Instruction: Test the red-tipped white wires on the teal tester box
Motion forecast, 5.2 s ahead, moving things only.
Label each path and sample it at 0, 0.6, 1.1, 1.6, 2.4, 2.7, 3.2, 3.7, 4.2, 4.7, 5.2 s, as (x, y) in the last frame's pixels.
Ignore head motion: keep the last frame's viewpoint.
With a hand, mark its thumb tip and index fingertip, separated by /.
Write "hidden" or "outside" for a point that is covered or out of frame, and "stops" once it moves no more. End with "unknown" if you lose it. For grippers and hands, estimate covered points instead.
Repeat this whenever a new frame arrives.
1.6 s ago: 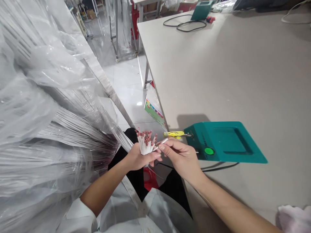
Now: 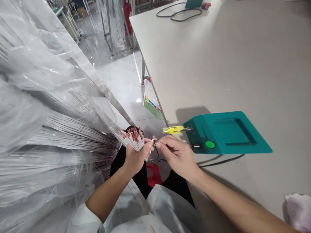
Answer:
bundle of red-tipped white wires: (137, 142) (139, 143) (138, 144) (141, 146) (137, 141) (138, 140) (135, 142) (142, 144) (145, 135) (146, 129) (149, 130)
left hand: (152, 142)/(153, 149) (154, 144)/(155, 148) (153, 144)/(155, 149) (158, 151)/(157, 155) (153, 148)/(153, 150) (156, 145)/(156, 149) (152, 145)/(153, 147) (159, 152)/(159, 155) (161, 140)/(159, 130) (163, 136)/(159, 126) (166, 137)/(162, 127)
right hand: (158, 142)/(157, 149) (159, 141)/(157, 147) (160, 143)/(158, 149) (165, 151)/(160, 155) (156, 147)/(153, 149) (160, 142)/(156, 144) (164, 149)/(160, 151) (163, 149)/(160, 151) (190, 132)/(181, 125) (184, 127)/(180, 137) (179, 131)/(174, 124)

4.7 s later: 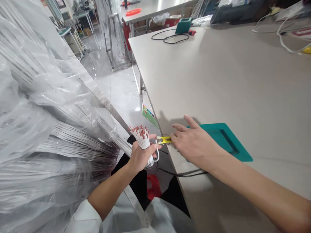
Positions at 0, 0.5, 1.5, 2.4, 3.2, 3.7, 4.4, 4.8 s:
bundle of red-tipped white wires: (142, 138) (145, 139) (142, 151) (142, 142) (144, 140) (132, 145) (134, 144) (141, 150)
left hand: (157, 145)/(155, 136) (161, 146)/(157, 136) (155, 157)/(156, 146) (156, 147)/(154, 137) (157, 147)/(155, 138) (146, 152)/(148, 153) (149, 156)/(148, 155) (152, 161)/(151, 159)
right hand: (176, 137)/(174, 146) (172, 140)/(168, 134) (156, 149)/(161, 154) (173, 141)/(174, 141) (170, 144)/(164, 132) (157, 154)/(151, 146) (153, 188)/(155, 178) (149, 152)/(150, 159)

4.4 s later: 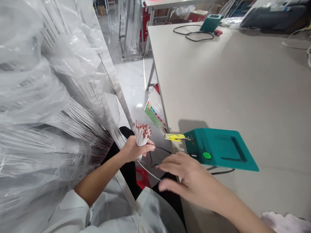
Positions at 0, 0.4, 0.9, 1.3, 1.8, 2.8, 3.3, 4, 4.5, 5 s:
bundle of red-tipped white wires: (141, 135) (147, 141) (142, 138) (141, 139) (149, 144) (143, 141) (135, 139) (136, 139) (137, 139) (138, 141)
left hand: (155, 148)/(154, 148) (159, 153)/(156, 151) (154, 141)/(156, 141) (155, 144)/(154, 148) (157, 153)/(156, 158) (156, 148)/(154, 153) (150, 147)/(148, 151) (151, 147)/(147, 151) (152, 146)/(151, 151) (153, 146)/(154, 150)
right hand: (159, 178)/(160, 169) (158, 144)/(157, 151) (157, 144)/(156, 149) (161, 144)/(157, 143) (165, 152)/(161, 154) (162, 149)/(157, 150) (154, 147)/(152, 148) (157, 145)/(152, 151) (159, 145)/(156, 147) (162, 148)/(159, 146)

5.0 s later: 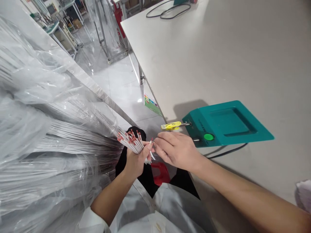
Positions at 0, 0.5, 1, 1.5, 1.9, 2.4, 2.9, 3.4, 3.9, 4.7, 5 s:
bundle of red-tipped white wires: (134, 143) (135, 144) (134, 144) (135, 144) (139, 145) (138, 145) (133, 143) (139, 144) (138, 145) (137, 146) (141, 148)
left hand: (149, 144)/(152, 147) (151, 145)/(153, 150) (151, 145)/(153, 148) (151, 145)/(152, 149) (153, 146)/(155, 153) (152, 145)/(154, 150) (147, 142)/(149, 143) (155, 147)/(156, 153) (153, 147)/(154, 148) (153, 148)/(154, 151) (154, 148)/(154, 158)
right hand: (157, 144)/(155, 143) (155, 140)/(153, 145) (157, 139)/(154, 143) (158, 142)/(156, 146) (155, 141)/(153, 145) (151, 139)/(152, 144) (160, 137)/(157, 140) (157, 143)/(154, 145) (155, 146)/(159, 152) (157, 146)/(153, 146) (158, 145)/(159, 153)

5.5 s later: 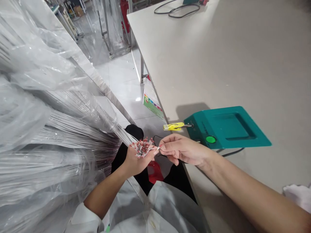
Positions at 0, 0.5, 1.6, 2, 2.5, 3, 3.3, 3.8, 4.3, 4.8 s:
bundle of red-tipped white wires: (143, 149) (144, 142) (151, 129) (153, 128) (152, 128) (141, 131) (132, 140) (128, 145) (141, 135) (131, 125)
left hand: (156, 149)/(160, 159) (157, 146)/(158, 151) (167, 134)/(162, 126) (166, 134)/(163, 125) (166, 134)/(163, 126) (157, 137)/(153, 129) (148, 145)/(148, 146) (142, 152)/(144, 152) (154, 143)/(153, 146) (147, 126)/(149, 128)
right hand: (160, 149)/(163, 153) (161, 144)/(158, 147) (189, 126)/(183, 130) (186, 125)/(185, 131) (177, 133)/(171, 119) (172, 136)/(167, 126) (151, 146)/(146, 143) (146, 151)/(145, 152) (149, 139)/(147, 140) (163, 137)/(162, 143)

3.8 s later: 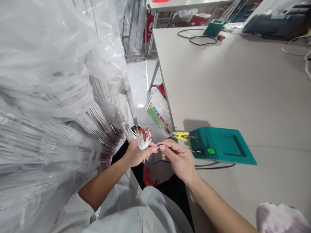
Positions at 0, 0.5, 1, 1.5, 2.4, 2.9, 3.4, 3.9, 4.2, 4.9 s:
bundle of red-tipped white wires: (143, 140) (156, 134) (146, 124) (163, 143) (165, 143) (159, 136) (154, 137) (147, 133) (148, 134) (153, 136)
left hand: (156, 147)/(157, 149) (167, 142)/(164, 145) (162, 127)/(161, 130) (169, 143)/(170, 141) (173, 152)/(170, 155) (171, 144)/(168, 148) (169, 151)/(164, 153) (162, 142)/(159, 147) (164, 143)/(164, 147) (169, 143)/(168, 147)
right hand: (162, 147)/(159, 147) (166, 137)/(163, 138) (175, 139)/(173, 144) (175, 149)/(168, 140) (183, 153)/(178, 153) (186, 147)/(182, 144) (173, 148)/(171, 150) (165, 140)/(162, 141) (170, 142)/(166, 141) (179, 147)/(174, 147)

